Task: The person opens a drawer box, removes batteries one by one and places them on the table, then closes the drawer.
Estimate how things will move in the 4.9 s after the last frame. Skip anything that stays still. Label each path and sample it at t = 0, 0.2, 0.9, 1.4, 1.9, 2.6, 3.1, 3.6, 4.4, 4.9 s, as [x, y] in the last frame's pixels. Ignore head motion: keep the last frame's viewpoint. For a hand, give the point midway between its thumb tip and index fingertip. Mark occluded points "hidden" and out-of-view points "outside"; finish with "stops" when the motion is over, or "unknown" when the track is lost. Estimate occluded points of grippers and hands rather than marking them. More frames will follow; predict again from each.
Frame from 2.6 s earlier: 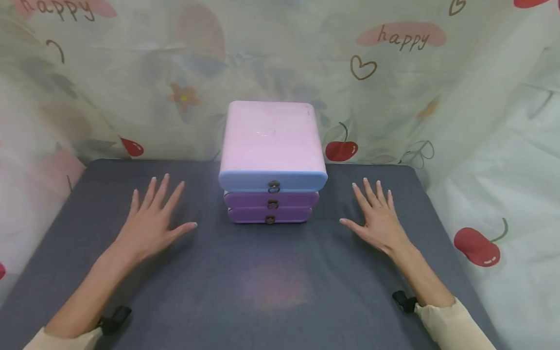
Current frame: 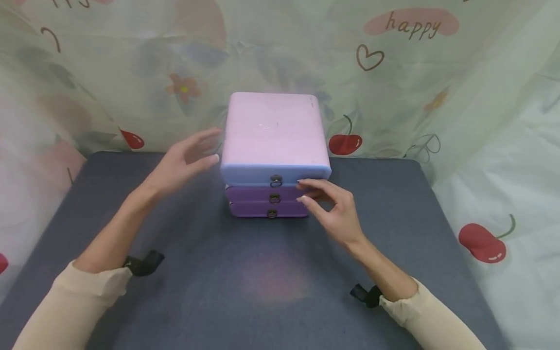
blue plastic drawer: [276, 176] [276, 176] [276, 176] [276, 176] [275, 175] [276, 183] [276, 189] [277, 194] [277, 200] [277, 203]
left hand: [221, 146] [226, 144] [232, 142] [233, 142] [233, 143] [233, 145] stops
right hand: [301, 192] [297, 190] [285, 190] [270, 188] [268, 187] [270, 200] [271, 209] [271, 217] [269, 232] [270, 238]

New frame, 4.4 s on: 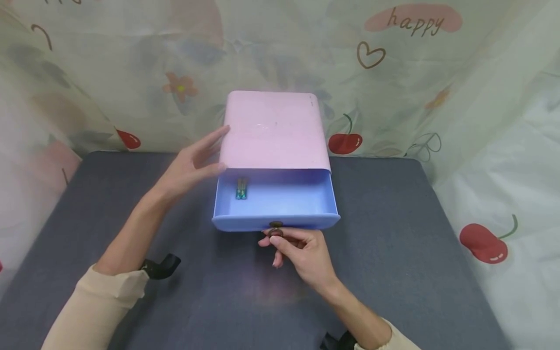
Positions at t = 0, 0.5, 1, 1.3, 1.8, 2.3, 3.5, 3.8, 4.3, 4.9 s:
right hand: [269, 234] [269, 240] [270, 247] [272, 248] [272, 253] [275, 266] [295, 255] [291, 238] [287, 212] [276, 204]

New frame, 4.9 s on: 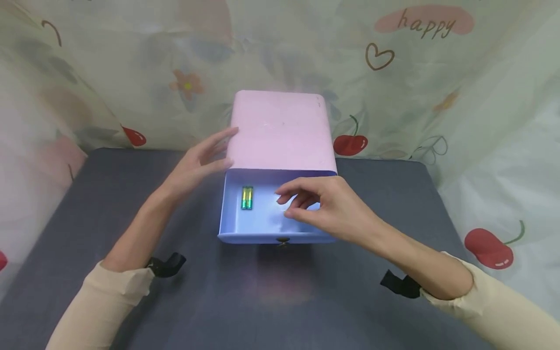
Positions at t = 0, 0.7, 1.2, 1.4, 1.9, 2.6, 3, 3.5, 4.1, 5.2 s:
green and gold battery: [250, 198] [250, 198] [250, 198] [250, 198] [250, 198] [248, 200] [250, 200] [252, 203] [263, 199] [312, 187]
right hand: [282, 205] [267, 198] [259, 197] [257, 198] [254, 200] [251, 202] [252, 203] [254, 207] [267, 203] [312, 190]

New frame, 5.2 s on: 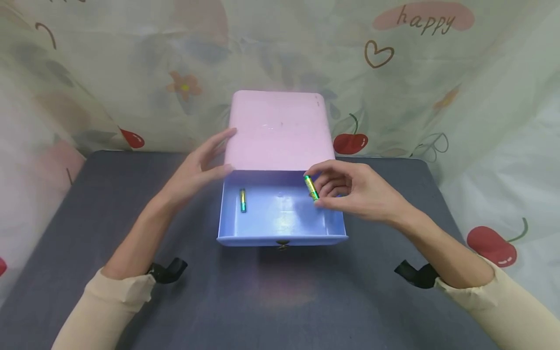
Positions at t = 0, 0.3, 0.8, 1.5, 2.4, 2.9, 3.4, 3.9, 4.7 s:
green and gold battery: [312, 188] [327, 183] [346, 182] [357, 186] [354, 196] [351, 205] [344, 209] hidden hidden
right hand: [312, 191] [327, 186] [344, 185] [355, 189] [352, 197] [348, 204] [343, 207] stops

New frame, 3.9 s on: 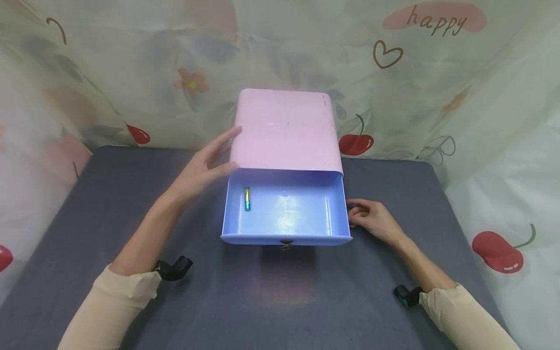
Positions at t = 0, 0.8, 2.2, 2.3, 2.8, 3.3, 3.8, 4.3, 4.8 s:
right hand: [345, 208] [344, 208] [358, 188] [358, 188] [353, 185] [337, 186] [310, 190] [286, 193] [270, 196]

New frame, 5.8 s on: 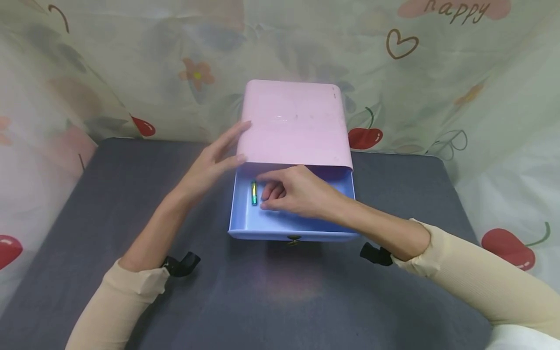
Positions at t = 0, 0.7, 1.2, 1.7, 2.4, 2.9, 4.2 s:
green and gold battery: [255, 193] [253, 197] [254, 198] [260, 199] [283, 189] [300, 184] [361, 182]
right hand: [260, 196] [257, 199] [257, 200] [263, 201] [285, 193] [301, 187] [361, 184]

